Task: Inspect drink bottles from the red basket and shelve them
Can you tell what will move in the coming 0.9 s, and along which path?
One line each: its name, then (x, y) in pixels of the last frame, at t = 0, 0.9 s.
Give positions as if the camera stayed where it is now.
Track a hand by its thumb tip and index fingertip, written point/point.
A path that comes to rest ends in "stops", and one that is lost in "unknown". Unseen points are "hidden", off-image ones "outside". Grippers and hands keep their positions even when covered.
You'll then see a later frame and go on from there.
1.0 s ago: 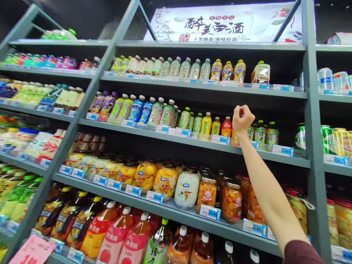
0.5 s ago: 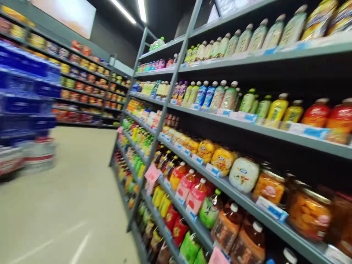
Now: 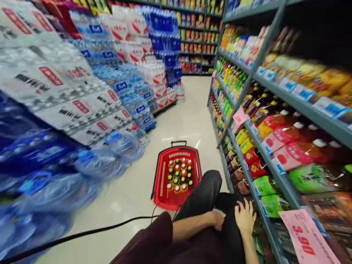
left hand: (222, 233)/(223, 226) (225, 226)/(226, 224)

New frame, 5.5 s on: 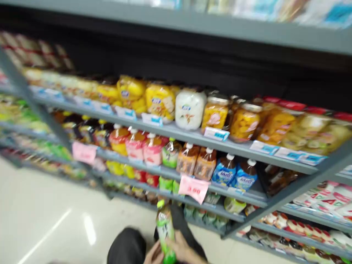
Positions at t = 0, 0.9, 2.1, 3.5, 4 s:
green tea bottle with green cap: hidden (164, 242) (150, 253) outside outside

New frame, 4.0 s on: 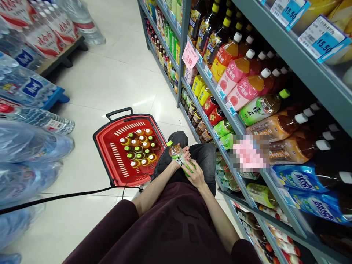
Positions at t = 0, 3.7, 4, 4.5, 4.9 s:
green tea bottle with green cap: (181, 158) (198, 166) (211, 158) (222, 158) (212, 158)
left hand: (180, 144)/(186, 149) (195, 126)/(215, 130) (218, 127)/(221, 133) (236, 147)/(231, 135) (221, 136)/(222, 132)
right hand: (187, 172)/(181, 166) (210, 189)/(199, 162) (198, 187)/(206, 162) (202, 175)/(217, 166) (205, 180)/(208, 166)

